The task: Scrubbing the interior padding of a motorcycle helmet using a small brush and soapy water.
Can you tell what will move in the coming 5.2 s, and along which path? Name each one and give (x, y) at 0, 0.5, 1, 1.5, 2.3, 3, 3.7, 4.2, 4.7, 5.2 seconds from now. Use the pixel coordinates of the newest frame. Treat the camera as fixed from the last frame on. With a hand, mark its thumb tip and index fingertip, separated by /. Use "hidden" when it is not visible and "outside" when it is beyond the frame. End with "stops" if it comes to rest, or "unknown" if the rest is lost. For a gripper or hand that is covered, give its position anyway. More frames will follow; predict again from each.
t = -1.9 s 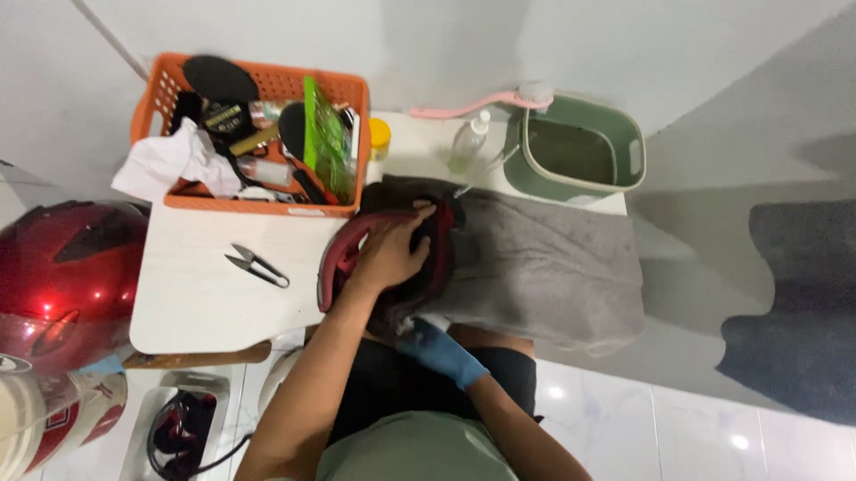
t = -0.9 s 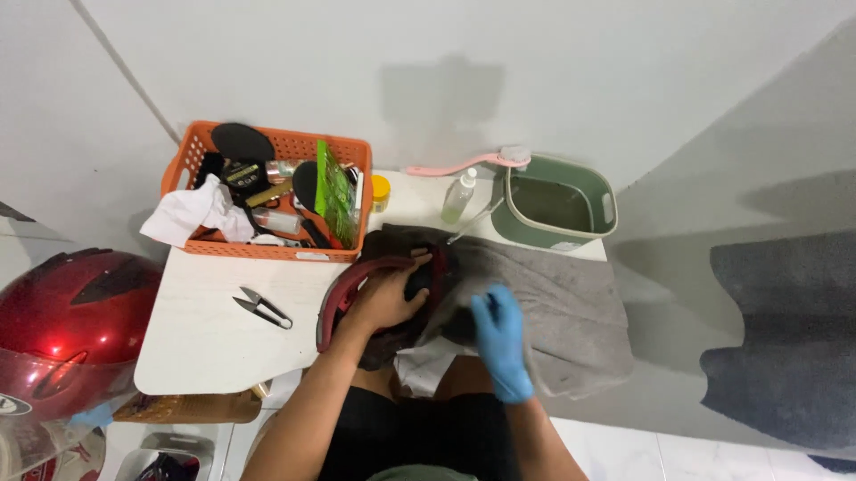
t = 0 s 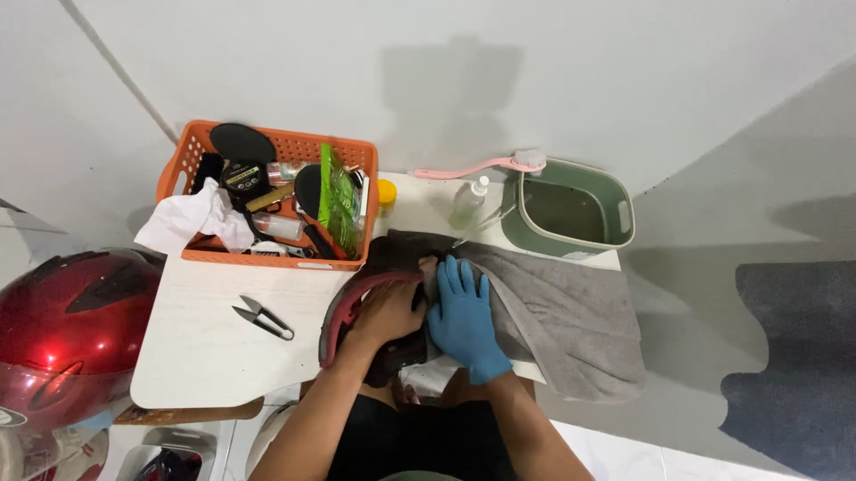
left hand: (430, 297)/(423, 292) (432, 298)/(429, 284) (439, 291)/(432, 290) (438, 291)/(433, 279) (434, 297)/(429, 279) (432, 303)/(432, 281) (439, 305)/(431, 284) (438, 303)/(431, 299) (435, 303)/(438, 272) (442, 298)/(435, 270)
right hand: (437, 310)/(440, 268) (448, 301)/(447, 299) (453, 343)/(448, 332) (441, 306)/(440, 289) (440, 311)/(442, 301) (444, 314)/(444, 318) (456, 275)/(457, 276) (460, 289)/(461, 288) (454, 315)/(456, 322) (448, 320)/(450, 325)

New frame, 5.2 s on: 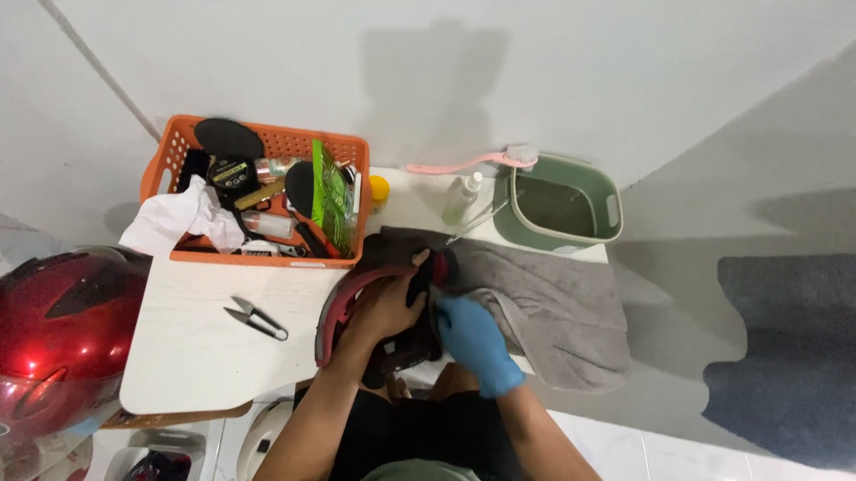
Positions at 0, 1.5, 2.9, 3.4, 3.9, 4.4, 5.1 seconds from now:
left hand: (434, 286)/(426, 258) (426, 289)/(421, 261) (431, 287)/(419, 262) (431, 288)/(418, 273) (429, 295)/(421, 281) (432, 295)/(424, 283) (429, 287)/(423, 275)
right hand: (438, 307)/(440, 312) (435, 277)/(438, 280) (438, 322)/(445, 330) (434, 322)/(443, 332) (433, 323)/(437, 327) (430, 323)/(433, 326) (430, 308)/(441, 320)

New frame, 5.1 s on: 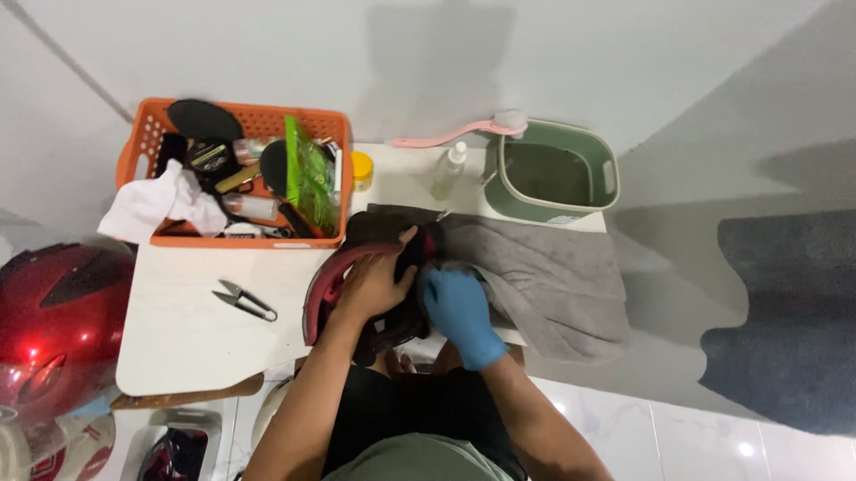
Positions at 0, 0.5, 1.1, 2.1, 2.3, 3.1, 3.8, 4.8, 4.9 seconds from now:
left hand: (420, 260)/(414, 248) (418, 259)/(413, 244) (420, 261)/(413, 241) (418, 272)/(418, 246) (420, 272)/(419, 252) (421, 269)/(416, 258) (415, 266)/(413, 247) (411, 265)/(408, 264) (411, 266)/(402, 270)
right hand: (425, 282)/(436, 293) (431, 285)/(441, 297) (426, 284)/(434, 293) (422, 277)/(424, 278) (426, 289)/(431, 292) (429, 292)/(436, 302) (429, 264)/(434, 271) (442, 239)/(444, 237) (430, 236)/(431, 233)

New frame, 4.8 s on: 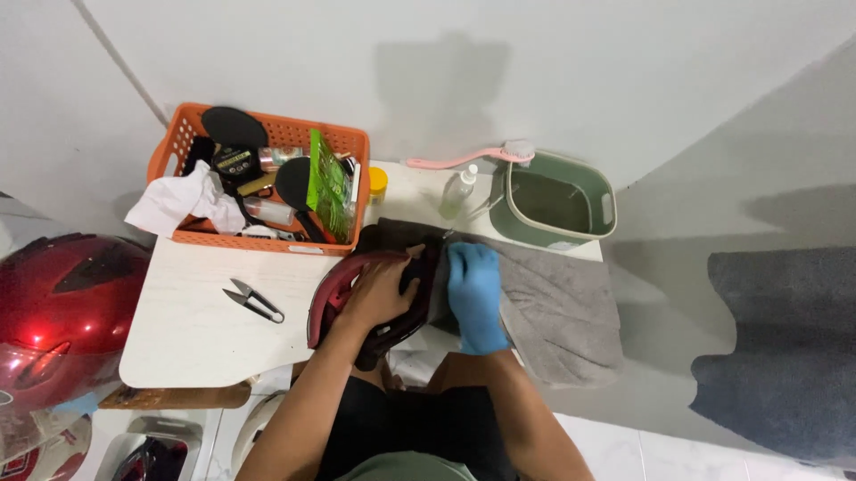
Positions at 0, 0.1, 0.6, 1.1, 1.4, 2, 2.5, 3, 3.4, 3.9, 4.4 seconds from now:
left hand: (419, 275)/(416, 274) (419, 276)/(410, 279) (420, 276)/(420, 266) (425, 278)/(423, 260) (424, 278)/(422, 259) (419, 284)/(424, 256) (420, 288)/(424, 249) (426, 288)/(420, 262) (426, 280)/(419, 263) (418, 287)/(426, 250) (424, 287)/(418, 268)
right hand: (448, 252)/(449, 252) (436, 250)/(437, 247) (441, 270)/(445, 268) (432, 259)/(450, 240) (432, 260)/(450, 245) (454, 266)/(462, 272) (458, 256)/(468, 244) (422, 282)/(423, 253) (431, 306)/(425, 276) (424, 303)/(434, 281) (429, 284)/(426, 261)

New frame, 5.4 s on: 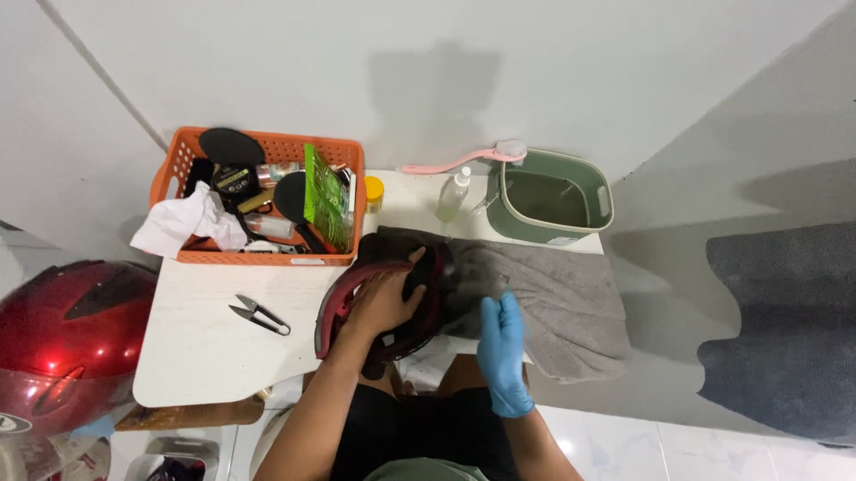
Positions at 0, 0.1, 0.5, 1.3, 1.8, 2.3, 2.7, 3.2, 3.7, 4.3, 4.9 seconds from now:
red and black helmet liner: (381, 309) (382, 310) (382, 313) (389, 306) (378, 304) (379, 305) (425, 329) (349, 343) (361, 364) (354, 368) (342, 359)
left hand: (418, 291)/(423, 248) (420, 297)/(426, 253) (414, 286)/(427, 250) (424, 283)/(431, 245) (424, 280)/(413, 252) (426, 293)/(409, 275) (420, 311)/(431, 301) (347, 323)/(340, 310) (344, 337)/(339, 324) (353, 371)/(351, 308) (357, 367)/(363, 263)
right hand: (482, 307)/(474, 302) (456, 307)/(451, 292) (436, 320)/(431, 290) (453, 402)/(438, 378) (464, 333)/(466, 320) (461, 290)/(460, 293) (470, 289)/(461, 282) (423, 308)/(410, 264) (437, 326)/(437, 288) (438, 328)/(425, 293) (403, 331)/(393, 278)

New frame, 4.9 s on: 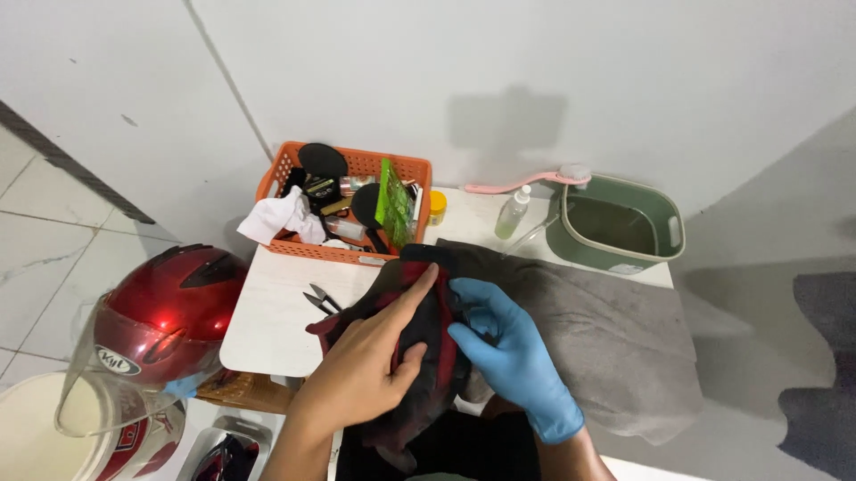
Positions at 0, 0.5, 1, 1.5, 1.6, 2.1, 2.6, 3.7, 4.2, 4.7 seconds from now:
red and black helmet liner: (401, 350) (430, 332) (429, 331) (428, 318) (428, 320) (429, 318) (427, 313) stops
left hand: (414, 357)/(430, 266) (469, 319)/(477, 279) (468, 307)/(476, 267) (464, 293)/(457, 264) (466, 293)/(458, 275) (473, 321)/(461, 275) (475, 315)/(459, 272) (479, 333)/(480, 279) (474, 322)/(479, 282) (478, 332)/(477, 282)
right hand: (457, 338)/(453, 289) (493, 313)/(492, 279) (491, 299)/(492, 279) (475, 324)/(491, 299) (480, 324)/(487, 307) (483, 305)/(488, 292) (468, 342)/(484, 316) (484, 328)/(492, 306) (482, 297)/(491, 294) (612, 316)/(616, 306)

